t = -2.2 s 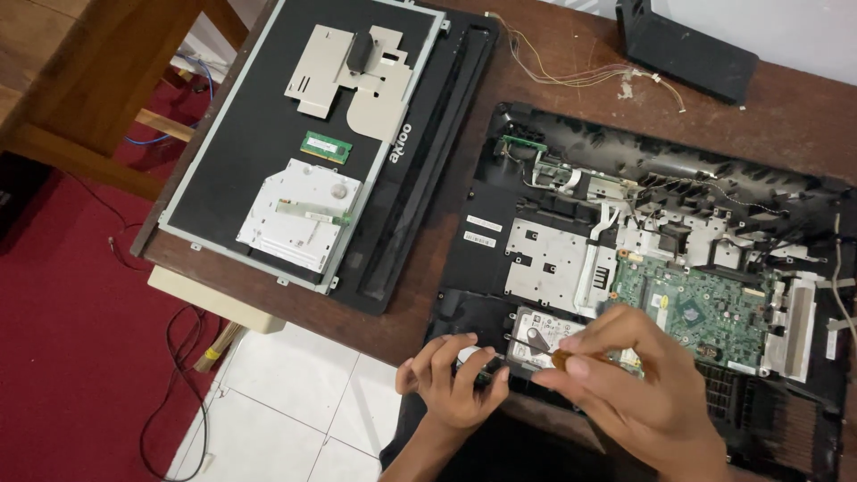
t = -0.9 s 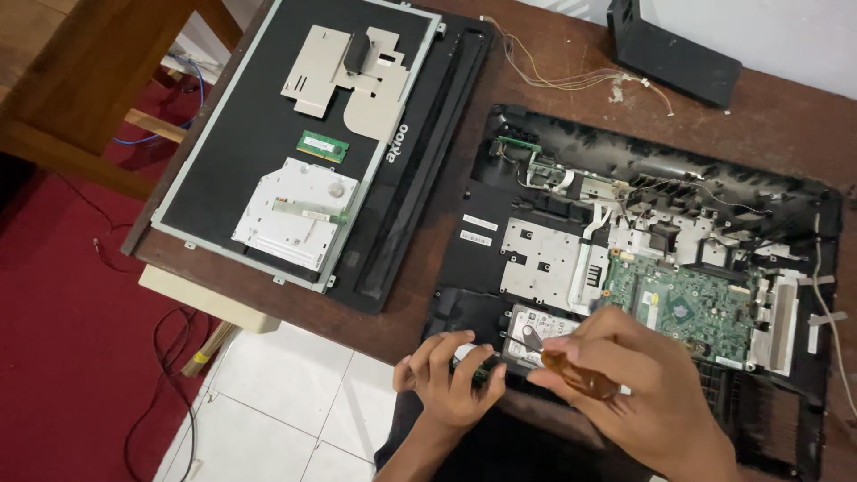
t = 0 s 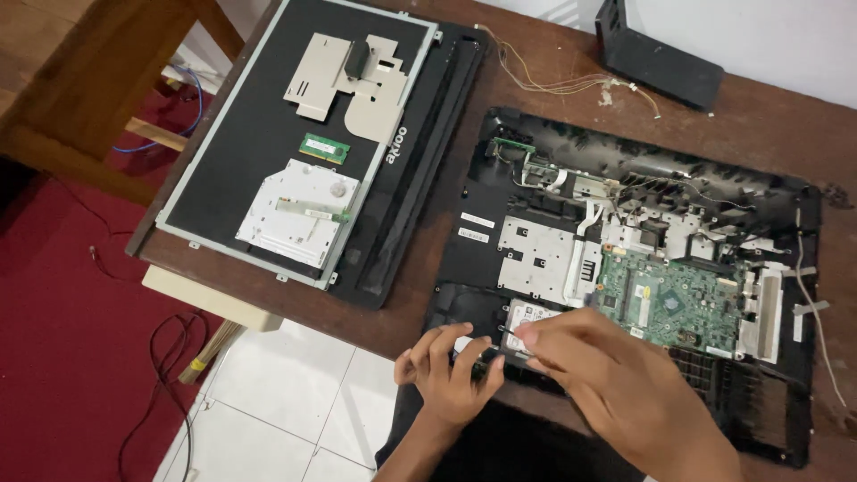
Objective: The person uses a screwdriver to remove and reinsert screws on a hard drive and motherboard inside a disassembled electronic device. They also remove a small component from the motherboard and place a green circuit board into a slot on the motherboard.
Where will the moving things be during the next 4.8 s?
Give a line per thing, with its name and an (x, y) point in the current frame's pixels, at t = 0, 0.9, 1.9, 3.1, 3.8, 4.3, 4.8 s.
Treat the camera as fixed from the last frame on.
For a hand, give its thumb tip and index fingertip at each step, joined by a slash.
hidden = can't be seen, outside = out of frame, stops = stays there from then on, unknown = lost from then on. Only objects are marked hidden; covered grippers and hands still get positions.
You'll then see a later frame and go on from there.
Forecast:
orange-handled screwdriver: (528, 343) (755, 380) outside outside outside stops
left hand: (497, 355)/(486, 344) (503, 362)/(484, 345) (486, 357)/(468, 345) (489, 359)/(472, 353) (498, 361)/(485, 351) (501, 365)/(489, 353) (503, 363)/(492, 350)
right hand: (548, 370)/(525, 337) (688, 397)/(729, 376) outside outside unknown

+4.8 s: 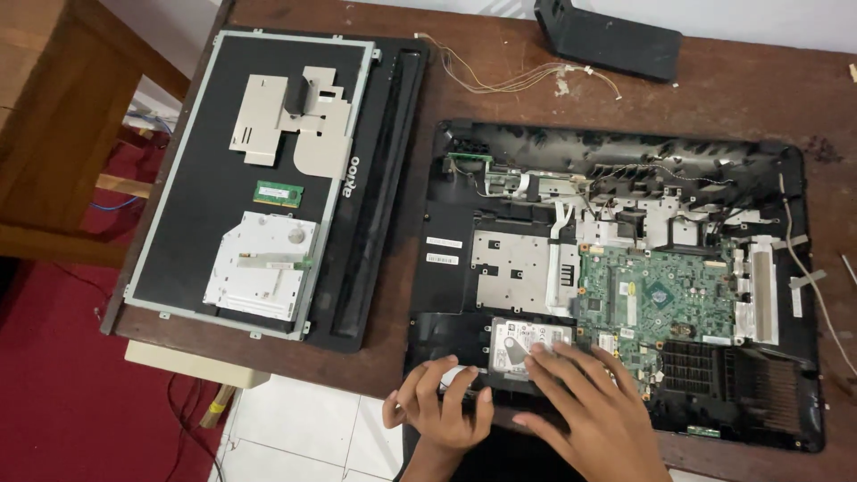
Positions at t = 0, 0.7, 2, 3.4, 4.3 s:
silver coin cell battery: (296, 236) (296, 236) (285, 233) (637, 380) (655, 389)
left hand: (482, 389)/(472, 373) (332, 347)/(307, 344) (284, 240)/(288, 224) (644, 396)/(645, 379) (658, 398)/(661, 386)
right hand: (517, 416)/(525, 361) (522, 411)/(524, 362) (509, 421)/(519, 372) (640, 389)/(639, 368) (662, 396)/(651, 381)

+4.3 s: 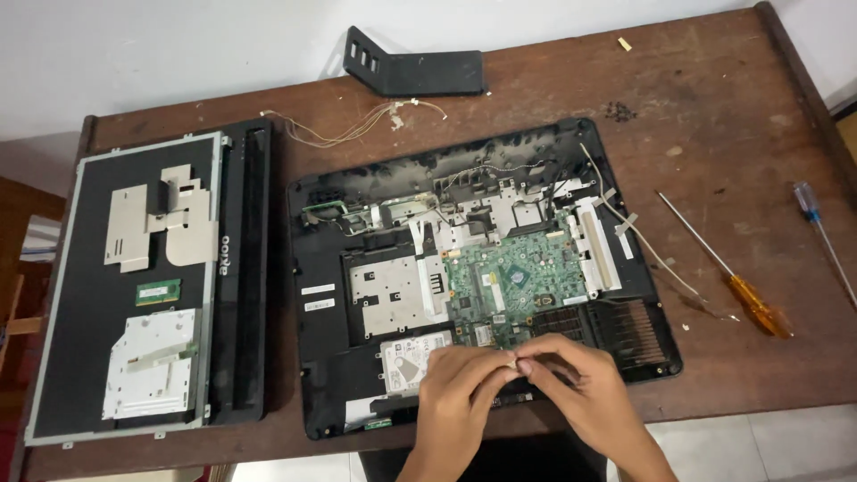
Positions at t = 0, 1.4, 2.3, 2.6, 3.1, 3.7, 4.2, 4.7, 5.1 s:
silver coin cell battery: (516, 361) (540, 292) (539, 292) (540, 294) hidden hidden hidden hidden (544, 296)
left hand: (513, 370)/(513, 357) (554, 345)/(518, 292) (548, 347)/(522, 297) stops
right hand: (525, 366)/(514, 356) (547, 306)/(546, 304) (544, 303)/(546, 305) (544, 305)/(544, 305) (564, 315)/(545, 300) (568, 328)/(546, 301) (558, 334)/(543, 300) (561, 329)/(546, 295) (548, 311)/(553, 293)

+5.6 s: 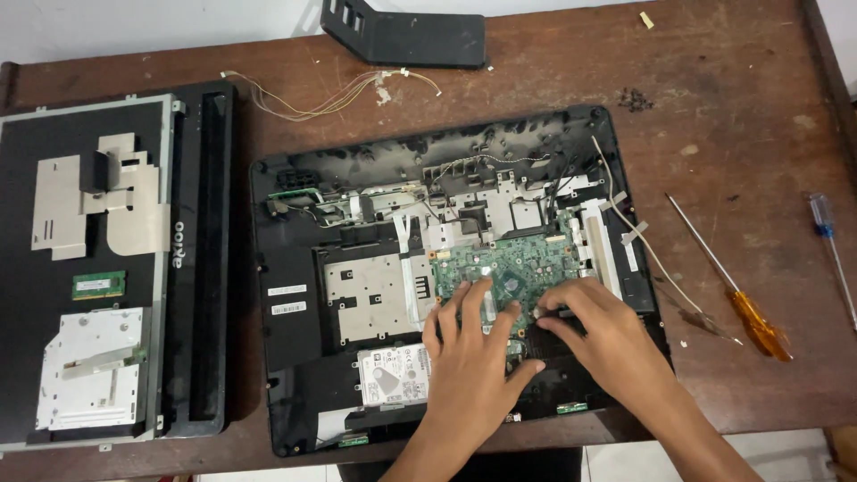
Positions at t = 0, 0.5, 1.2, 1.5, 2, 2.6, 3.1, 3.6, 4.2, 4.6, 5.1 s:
right hand: (541, 323)/(551, 313) (544, 323)/(565, 325) (540, 323)/(553, 313) (541, 325)/(564, 319) (543, 319)/(567, 321) (544, 324)/(566, 319) (544, 324)/(570, 318) (544, 326)/(568, 317) (542, 326)/(565, 317) (540, 327)/(563, 318) (539, 323)/(558, 315)

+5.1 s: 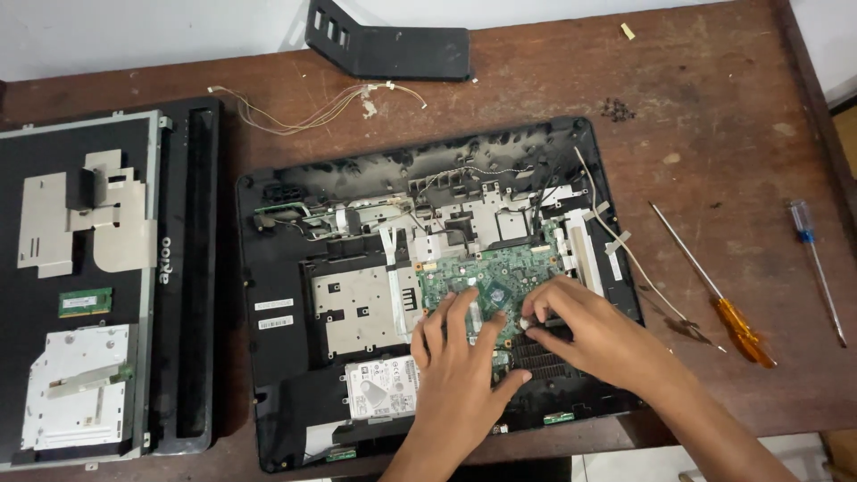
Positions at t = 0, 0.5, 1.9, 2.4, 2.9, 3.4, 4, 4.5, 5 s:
silver coin cell battery: (525, 324) (524, 323) hidden (104, 333) (121, 338) stops
green RAM module: (84, 303) (84, 303) (84, 303) (84, 303) (80, 299) (108, 285) (494, 273) (520, 276) (519, 276)
left hand: (529, 376)/(503, 320) (529, 375)/(503, 319) outside/(206, 468) outside/(207, 468) outside/(209, 466) (210, 465)/(224, 462) (238, 476)/(243, 457) (519, 405)/(484, 328) (502, 371)/(467, 319)
right hand: (531, 333)/(549, 325) (531, 335)/(552, 327) (253, 367)/(256, 346) (94, 345)/(88, 337) (108, 304)/(95, 280) (136, 286)/(136, 272) (501, 294)/(499, 269) (521, 296)/(522, 275) (521, 295)/(519, 273)

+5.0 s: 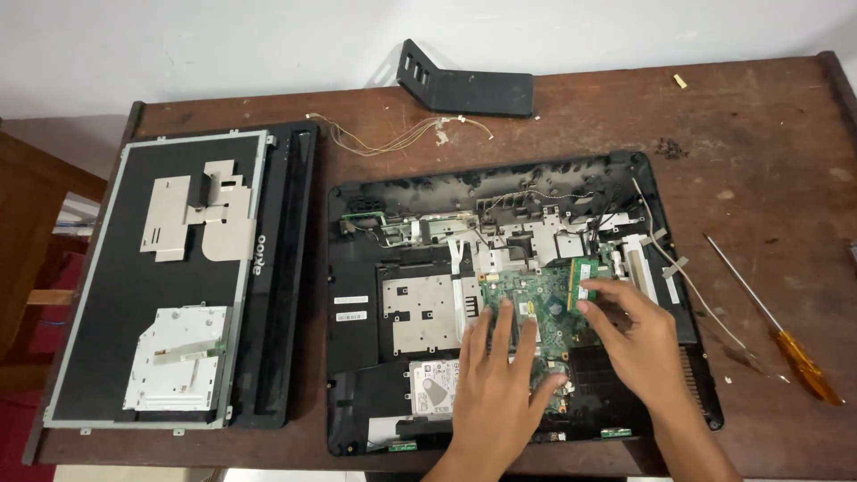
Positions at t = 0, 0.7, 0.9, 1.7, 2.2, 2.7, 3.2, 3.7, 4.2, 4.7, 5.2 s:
green RAM module: (583, 287) (553, 303) (539, 309) (531, 306) (529, 305) stops
left hand: (565, 374)/(533, 322) (546, 375)/(511, 324) (545, 376)/(512, 324) (548, 374)/(514, 325) (546, 374)/(516, 323) (545, 367)/(512, 324) (545, 367)/(507, 321) (543, 362)/(508, 318) (543, 366)/(510, 324) (536, 359)/(515, 322) (532, 357)/(513, 319)
right hand: (583, 305)/(581, 285) (559, 325)/(562, 277) (549, 331)/(549, 281) (535, 332)/(531, 282) (537, 327)/(533, 284) (538, 326)/(533, 287) (536, 325)/(535, 290) (535, 323)/(535, 290) (538, 312)/(541, 287) (537, 310)/(544, 296) (532, 305)/(569, 300)

